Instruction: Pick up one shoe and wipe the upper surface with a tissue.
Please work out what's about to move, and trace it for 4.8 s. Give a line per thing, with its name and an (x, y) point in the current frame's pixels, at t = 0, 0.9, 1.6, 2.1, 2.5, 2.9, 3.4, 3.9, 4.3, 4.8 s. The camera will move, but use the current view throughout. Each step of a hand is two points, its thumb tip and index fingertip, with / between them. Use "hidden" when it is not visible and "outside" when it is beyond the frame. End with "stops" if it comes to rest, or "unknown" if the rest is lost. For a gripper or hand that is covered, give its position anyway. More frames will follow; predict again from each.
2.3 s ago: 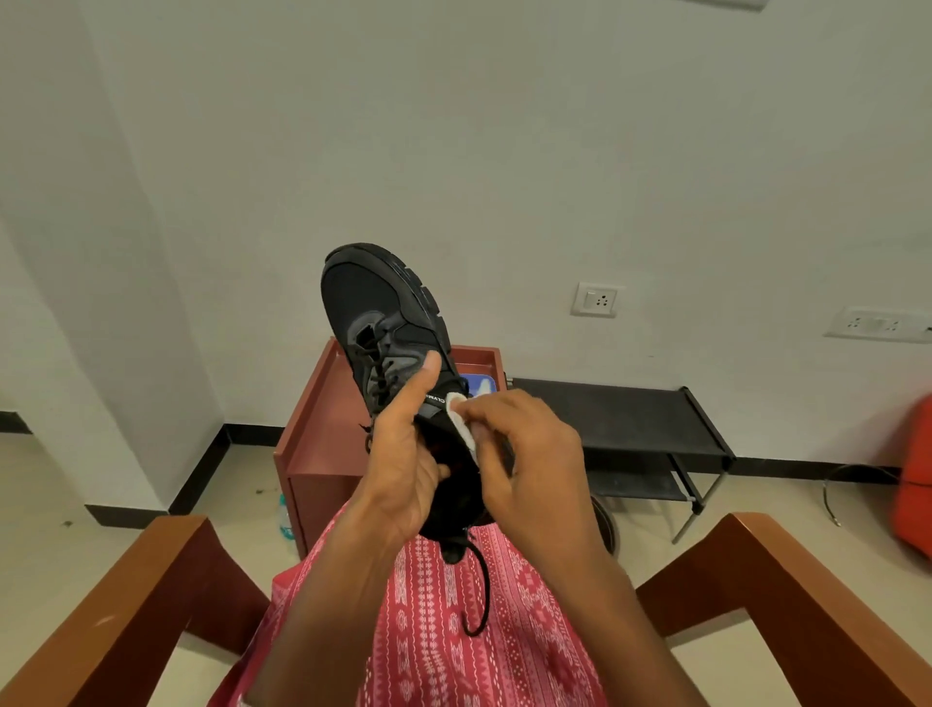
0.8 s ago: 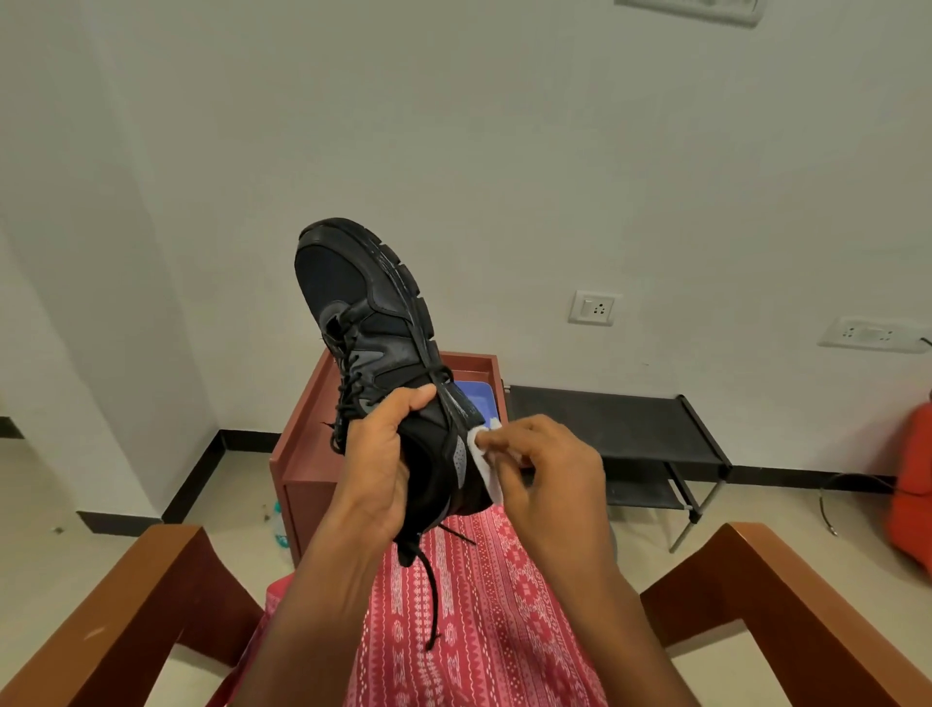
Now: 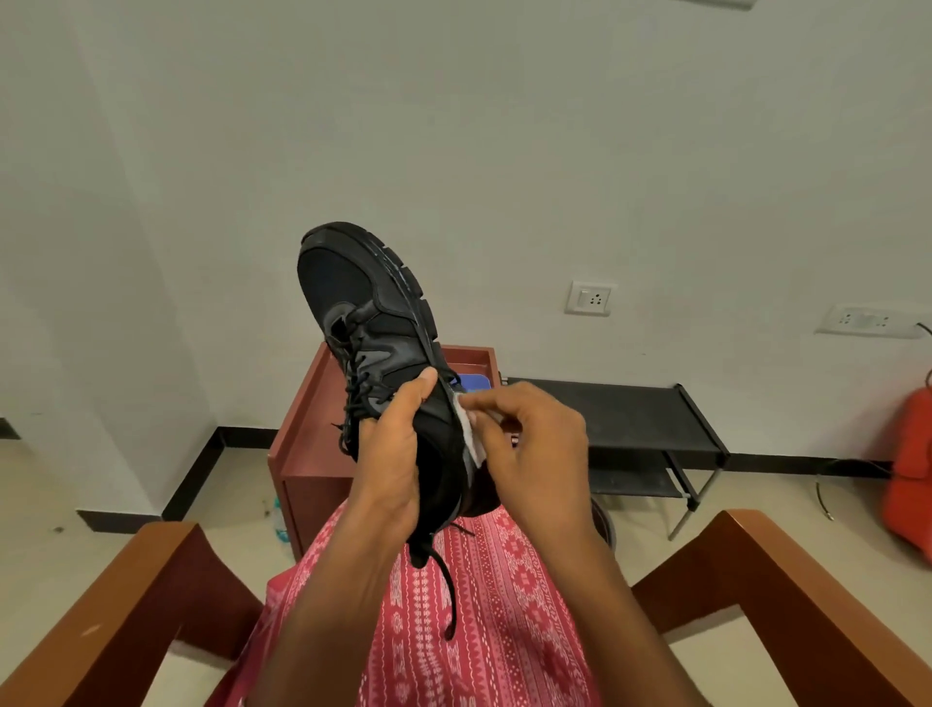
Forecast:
black lace-up sneaker: (390, 364) (374, 368) (381, 375) (376, 374) (375, 377) (356, 388) (348, 396) (353, 398) (360, 399) (351, 393)
white tissue: (469, 429) (436, 458) (458, 433) (472, 450) (467, 453) (482, 429) (449, 417) (439, 409) (427, 404) (464, 417)
left hand: (437, 374)/(441, 374) (414, 350)/(437, 380) (410, 362)/(464, 388) (396, 357)/(458, 378) (384, 358)/(450, 378) (404, 363)/(414, 363) (403, 366)/(448, 381) (380, 363)/(445, 376) (396, 366)/(452, 375) (394, 363)/(431, 377)
right hand: (477, 411)/(463, 395) (453, 458)/(438, 423) (474, 423)/(458, 400) (484, 444)/(473, 423) (487, 454)/(473, 422) (500, 467)/(494, 414) (465, 448)/(447, 415) (456, 457)/(442, 418) (443, 407)/(423, 393) (481, 441)/(471, 427)

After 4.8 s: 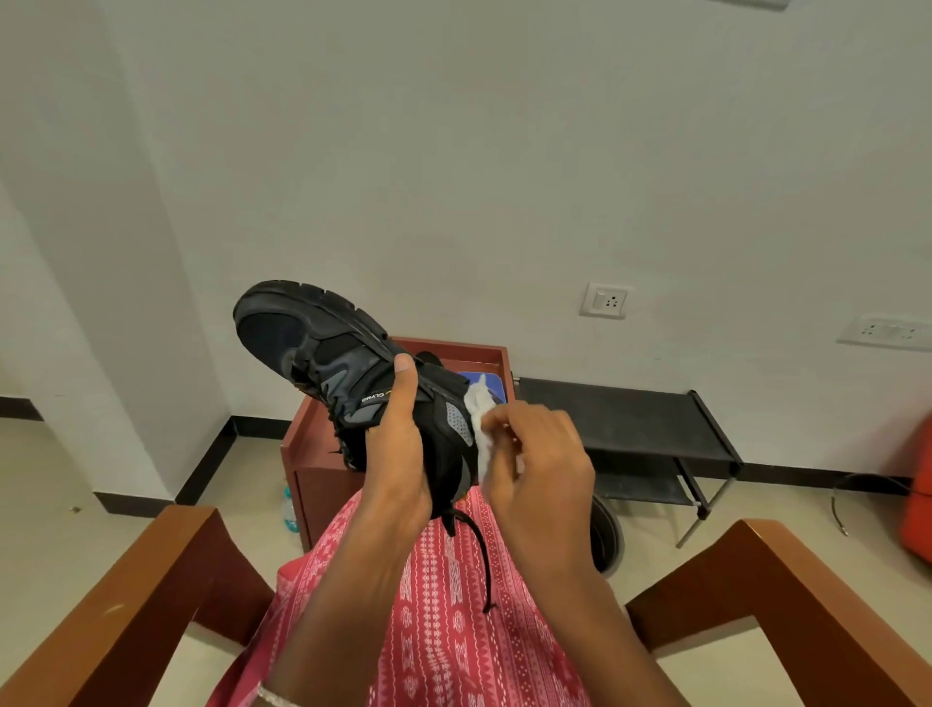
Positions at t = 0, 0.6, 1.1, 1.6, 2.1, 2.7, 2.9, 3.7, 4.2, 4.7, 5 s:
black lace-up sneaker: (370, 386) (367, 385) (370, 383) (363, 382) (350, 378) (353, 376) (361, 368) (359, 364) (369, 363) (351, 378) (350, 377)
white tissue: (481, 414) (438, 416) (425, 411) (431, 420) (423, 415) (440, 420) (427, 399) (456, 392) (451, 381) (483, 408) (469, 399)
left hand: (414, 357)/(449, 373) (399, 353)/(441, 378) (401, 353)/(441, 391) (395, 353)/(451, 386) (377, 345)/(421, 365) (380, 345)/(418, 358) (396, 347)/(442, 386) (402, 337)/(437, 359) (419, 348)/(447, 367) (386, 340)/(417, 366) (377, 344)/(413, 366)
right hand: (497, 439)/(488, 425) (454, 433)/(436, 402) (436, 420)/(423, 402) (442, 432)/(429, 405) (437, 439)/(435, 403) (447, 459)/(451, 405) (440, 415)/(428, 371) (480, 415)/(465, 388) (469, 384)/(448, 371) (503, 422)/(488, 407) (494, 406)/(473, 388)

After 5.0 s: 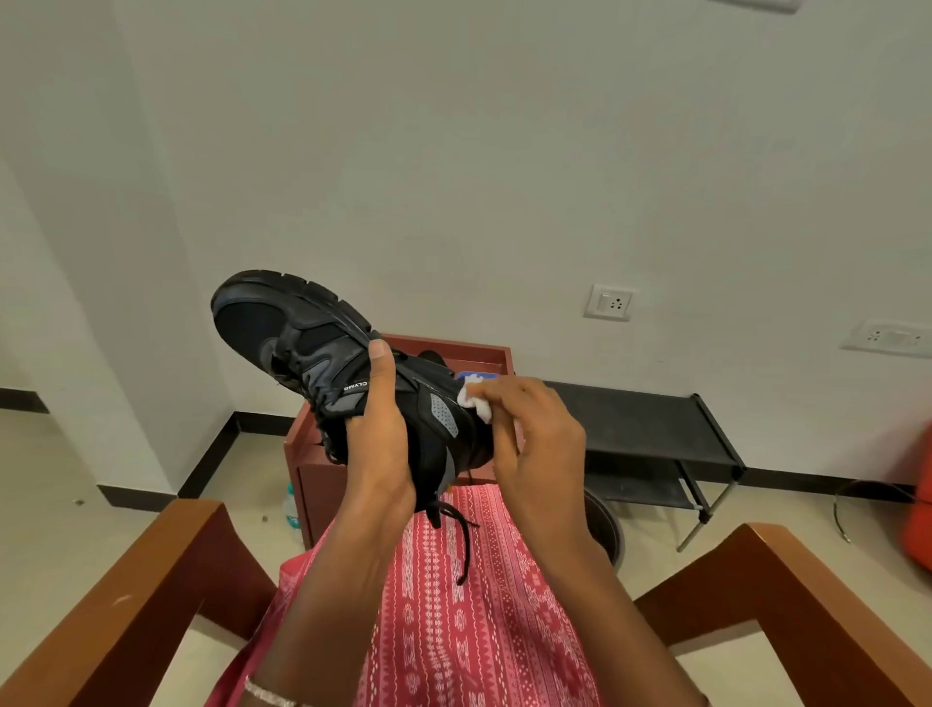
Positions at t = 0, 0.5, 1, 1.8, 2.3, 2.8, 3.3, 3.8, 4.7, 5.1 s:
black lace-up sneaker: (357, 375) (374, 404) (364, 381) (351, 369) (355, 367) (347, 366) (349, 375) (346, 383) (346, 372) (350, 374)
white tissue: (475, 398) (502, 401) (442, 378) (440, 370) (449, 374) (458, 393) (454, 423) (445, 423) (440, 360) (456, 384)
left hand: (385, 342)/(420, 365) (409, 345)/(451, 362) (390, 341)/(474, 389) (387, 358)/(476, 357) (413, 353)/(491, 364) (400, 345)/(468, 388) (360, 335)/(440, 349) (356, 337)/(402, 341) (397, 349)/(465, 377) (393, 352)/(448, 381)
right hand: (500, 406)/(479, 387) (507, 419)/(502, 391) (457, 401)/(432, 378) (431, 376)/(413, 349) (447, 397)/(434, 357) (470, 422)/(455, 376) (460, 490)/(438, 425) (455, 479)/(434, 420) (452, 394)/(441, 354) (482, 419)/(459, 381)

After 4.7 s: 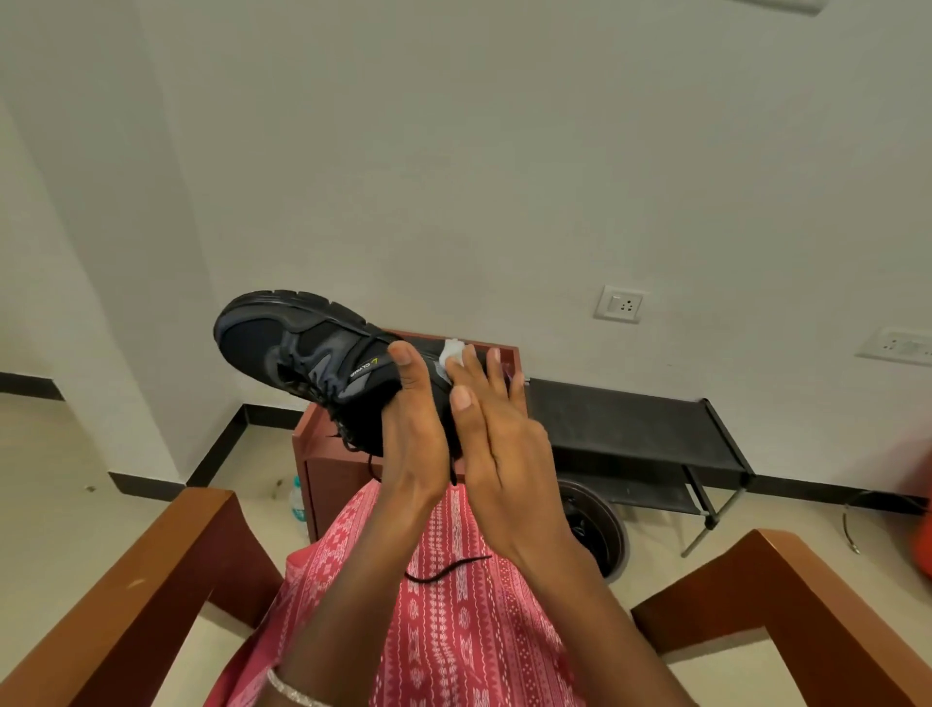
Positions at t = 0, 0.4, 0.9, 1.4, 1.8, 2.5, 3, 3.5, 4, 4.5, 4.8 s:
black lace-up sneaker: (360, 366) (363, 368) (367, 364) (394, 392) (403, 408) (404, 405) (418, 409) (407, 410) (386, 394) (395, 391) (397, 397)
white tissue: (453, 357) (468, 381) (458, 359) (498, 382) (507, 416) (500, 424) (530, 434) (484, 414) (467, 394) (471, 389) (472, 415)
left hand: (412, 344)/(477, 375) (408, 347)/(460, 378) (419, 353)/(485, 398) (414, 340)/(486, 359) (378, 339)/(447, 362) (369, 336)/(447, 358) (379, 343)/(443, 369) (379, 331)/(449, 364) (416, 342)/(494, 396) (437, 348)/(493, 407) (419, 347)/(483, 430)
right hand: (464, 390)/(453, 351) (493, 416)/(471, 379) (473, 383)/(456, 350) (506, 413)/(517, 356) (515, 460)/(525, 400) (492, 473)/(516, 409) (557, 434)/(561, 402) (486, 456)/(485, 405) (481, 394)/(461, 378) (472, 388)/(458, 364) (489, 417)/(466, 389)

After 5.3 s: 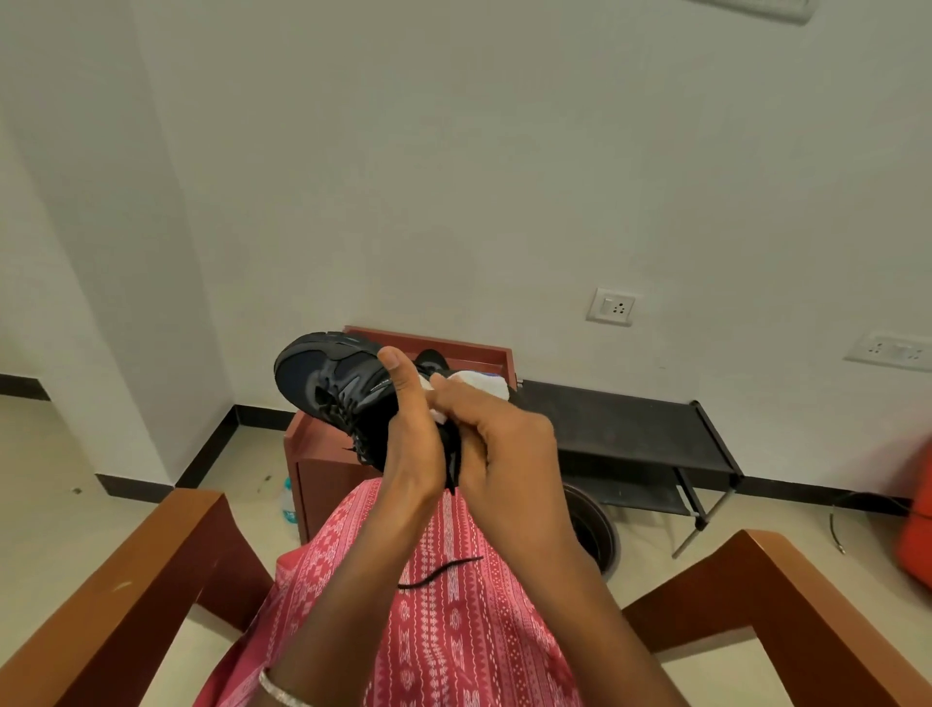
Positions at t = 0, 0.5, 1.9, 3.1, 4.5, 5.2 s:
black lace-up sneaker: (387, 396) (383, 396) (374, 394) (382, 403) (356, 399) (366, 395)
white tissue: (466, 388) (468, 388) (468, 429) (481, 405) (456, 360) (463, 359)
left hand: (404, 351)/(483, 421) (397, 347)/(491, 392) (356, 337)/(391, 373) (344, 333)/(440, 369) (394, 331)/(488, 355) (405, 332)/(471, 347)
right hand: (456, 412)/(423, 391) (457, 443)/(425, 378) (458, 472)/(443, 420) (458, 469)/(472, 410) (455, 382)/(429, 354) (453, 376)/(430, 351)

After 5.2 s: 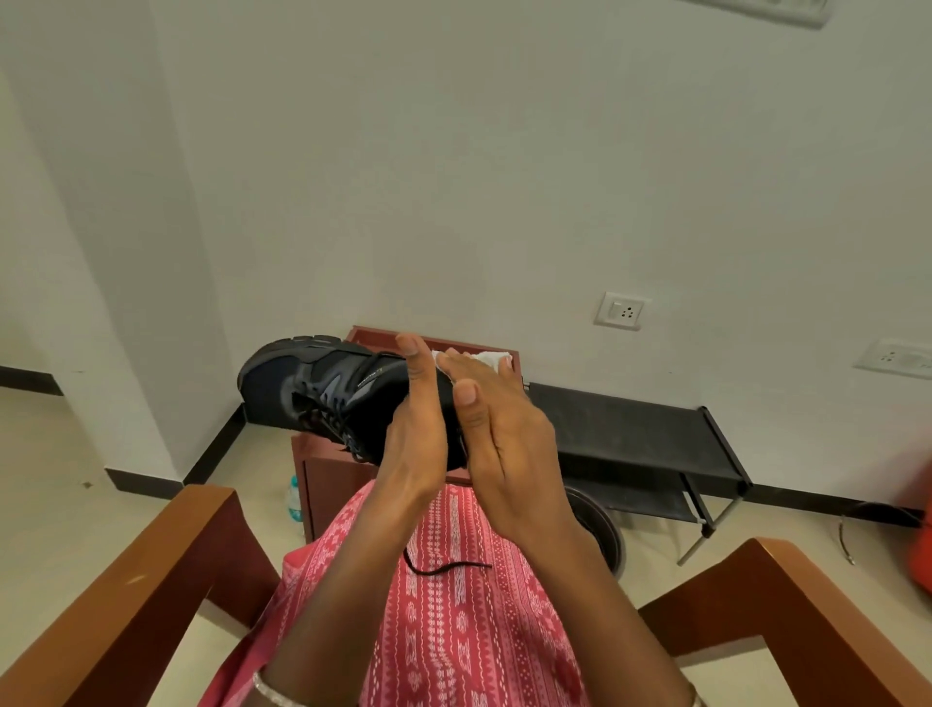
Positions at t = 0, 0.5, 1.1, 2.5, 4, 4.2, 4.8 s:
black lace-up sneaker: (377, 395) (369, 396) (387, 408) (477, 408) (458, 395) stops
white tissue: (475, 361) (482, 363) (491, 367) (505, 331) (508, 396) (493, 360) (500, 369)
left hand: (418, 333)/(481, 350) (414, 328)/(492, 374) (374, 336)/(440, 371) (383, 286)/(501, 298) (344, 299)/(436, 293) (353, 298)/(445, 298) (346, 298)/(434, 298)
right hand: (464, 378)/(441, 353) (477, 387)/(455, 355) (469, 407)/(477, 351) (494, 386)/(497, 326) (501, 427)/(508, 378) (518, 385)/(511, 351) (516, 399)/(509, 369)

